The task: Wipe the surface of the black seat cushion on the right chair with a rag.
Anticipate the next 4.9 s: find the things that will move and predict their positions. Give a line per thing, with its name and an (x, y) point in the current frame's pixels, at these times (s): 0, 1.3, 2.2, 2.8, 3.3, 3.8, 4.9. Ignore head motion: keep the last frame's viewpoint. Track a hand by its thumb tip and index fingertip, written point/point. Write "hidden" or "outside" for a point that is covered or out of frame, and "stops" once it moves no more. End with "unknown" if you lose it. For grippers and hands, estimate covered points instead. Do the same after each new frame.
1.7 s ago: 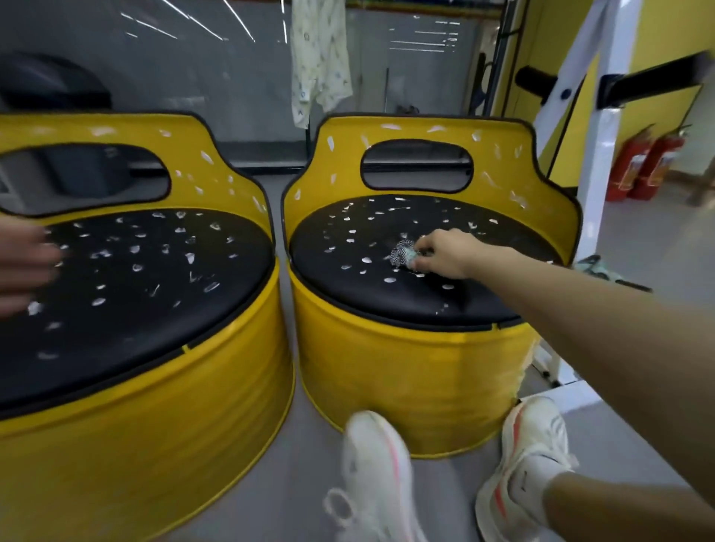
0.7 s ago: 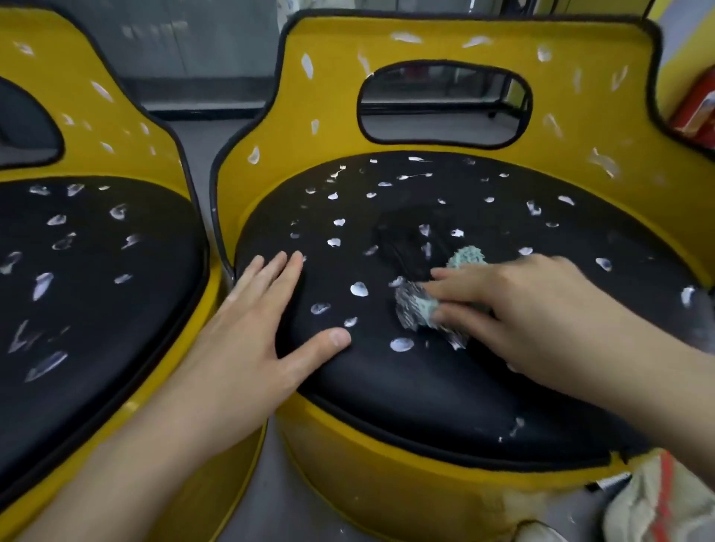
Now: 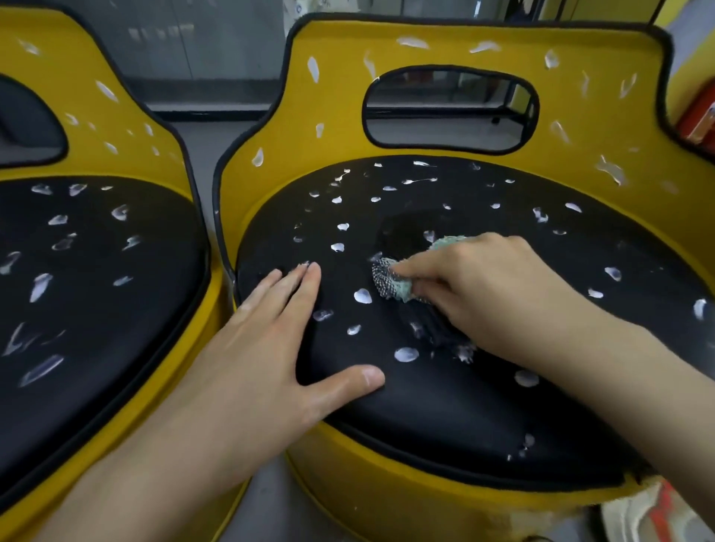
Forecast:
green and gray mesh rag: (395, 279) (415, 338) (434, 319) (422, 329) (411, 318) (401, 307) (397, 306)
left hand: (383, 380)/(319, 238) (390, 388)/(340, 277) (400, 392)/(360, 275) (405, 394)/(357, 256) unknown
right hand: (408, 278)/(378, 259) (448, 325)/(398, 309) (455, 327)/(427, 303) (444, 343)/(404, 322) unknown

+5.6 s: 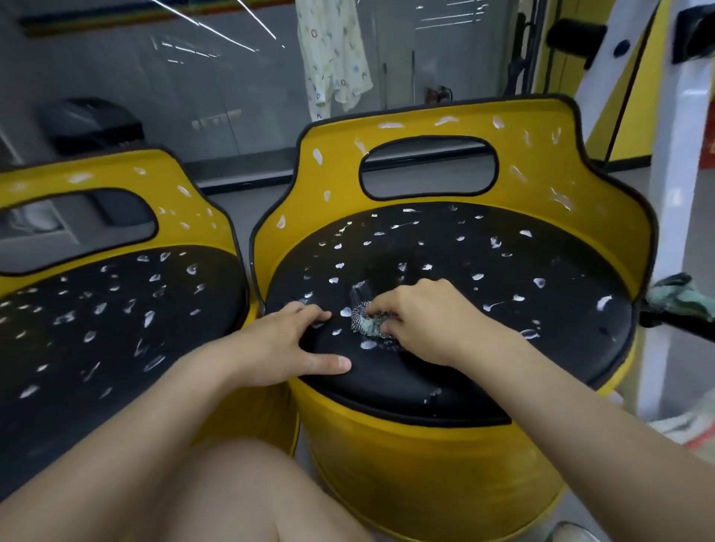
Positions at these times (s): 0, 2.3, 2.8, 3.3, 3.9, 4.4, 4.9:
green and gray mesh rag: (368, 320) (331, 286) (327, 289) (323, 292) (319, 294) (315, 294) (294, 288)
left hand: (352, 362)/(336, 311) (326, 340)/(309, 271) (328, 340)/(292, 271) (324, 339)/(284, 272) (316, 339)/(284, 276) (317, 345)/(276, 273) (307, 338)/(274, 271)
right hand: (376, 318)/(359, 305) (348, 293)/(331, 289) (332, 301)/(331, 292) (334, 297)/(332, 292) (328, 304)/(320, 284) (313, 289)/(288, 275) (318, 290)/(282, 276)

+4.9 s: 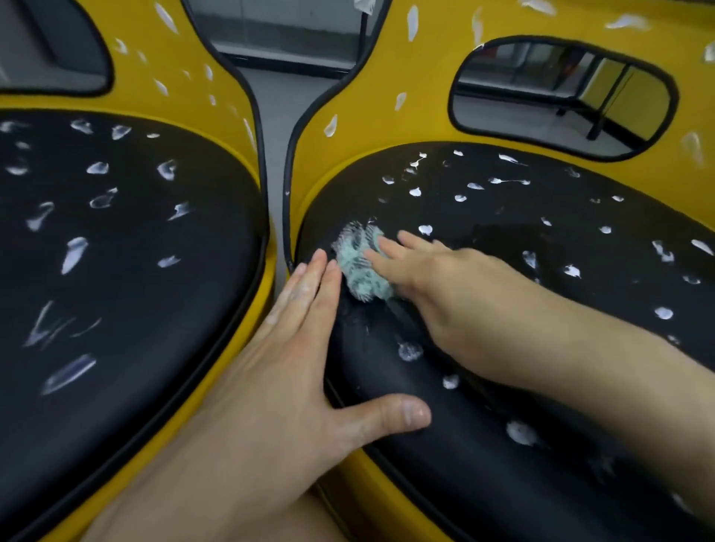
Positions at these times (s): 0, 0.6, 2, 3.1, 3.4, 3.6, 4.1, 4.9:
green and gray mesh rag: (362, 263) (361, 282) (470, 324) (408, 224) (408, 288) (403, 266) (373, 283) (364, 215)
left hand: (446, 438)/(346, 229) (434, 427)/(335, 226) (456, 438)/(387, 240) (444, 413)/(376, 228) (445, 411)/(376, 225) (445, 412)/(381, 227) (437, 406)/(347, 213) (442, 408)/(339, 218)
right hand: (409, 278)/(344, 233) (409, 311)/(337, 254) (497, 346)/(456, 307) (431, 234)/(405, 207) (434, 312)/(394, 280) (429, 277)/(392, 239) (400, 288)/(364, 265) (393, 234)/(373, 216)

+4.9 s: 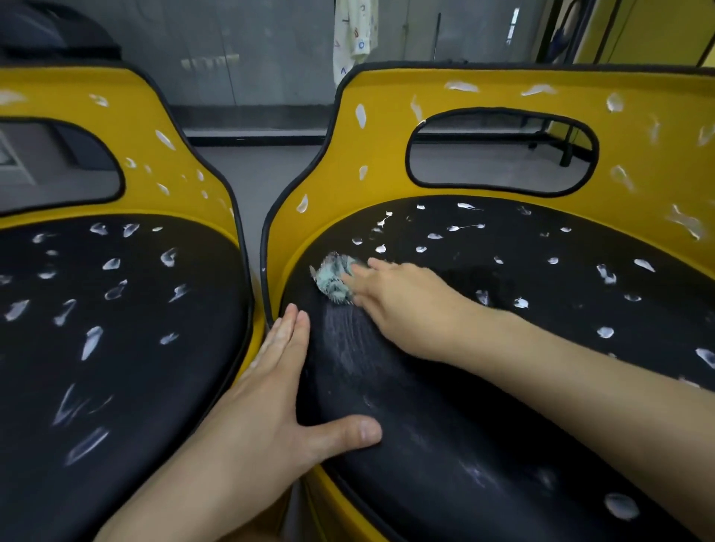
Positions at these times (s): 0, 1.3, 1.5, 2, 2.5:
green and gray mesh rag: (334, 277) (347, 337) (383, 416) (497, 478) (598, 480)
left hand: (385, 441)/(306, 287) (401, 478)/(311, 303) (420, 508)/(303, 323) (493, 531)/(447, 372) outside/(544, 404)
right hand: (360, 291)/(343, 276) (370, 342)/(343, 320) (415, 412)/(382, 401) (547, 500)/(483, 443) (680, 503)/(595, 440)

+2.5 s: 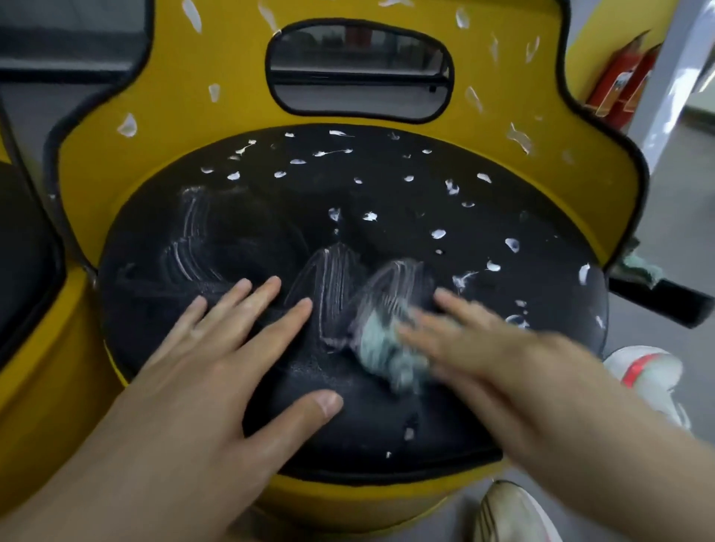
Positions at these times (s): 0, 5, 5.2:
green and gray mesh rag: (391, 346) (336, 231) (338, 230)
left hand: (339, 413)/(336, 286) (304, 288)/(305, 199) (304, 296)/(298, 191)
right hand: (445, 348)/(394, 315) (381, 228)/(345, 219) (366, 237)/(329, 232)

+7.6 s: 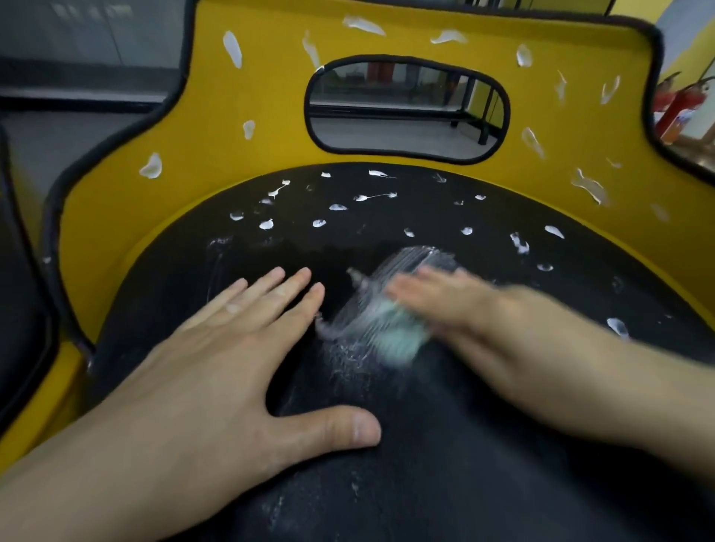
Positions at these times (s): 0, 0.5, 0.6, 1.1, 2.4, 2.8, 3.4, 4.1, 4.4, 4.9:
green and gray mesh rag: (389, 322) (362, 303) (302, 391) (421, 222) (316, 373) (338, 341) (366, 301) (435, 254) (472, 219) (469, 214)
left hand: (393, 459)/(355, 263) (389, 452)/(338, 262) (387, 461)/(335, 263) (390, 452)/(339, 266) (391, 454)/(345, 266) (388, 422)/(339, 285) (381, 456)/(333, 258) (379, 413)/(317, 289) (407, 396)/(365, 244) (421, 393)/(376, 257)
right hand: (438, 311)/(387, 274) (411, 325)/(389, 308) (378, 365)/(361, 333) (451, 225)/(412, 201) (350, 386)/(289, 352) unknown

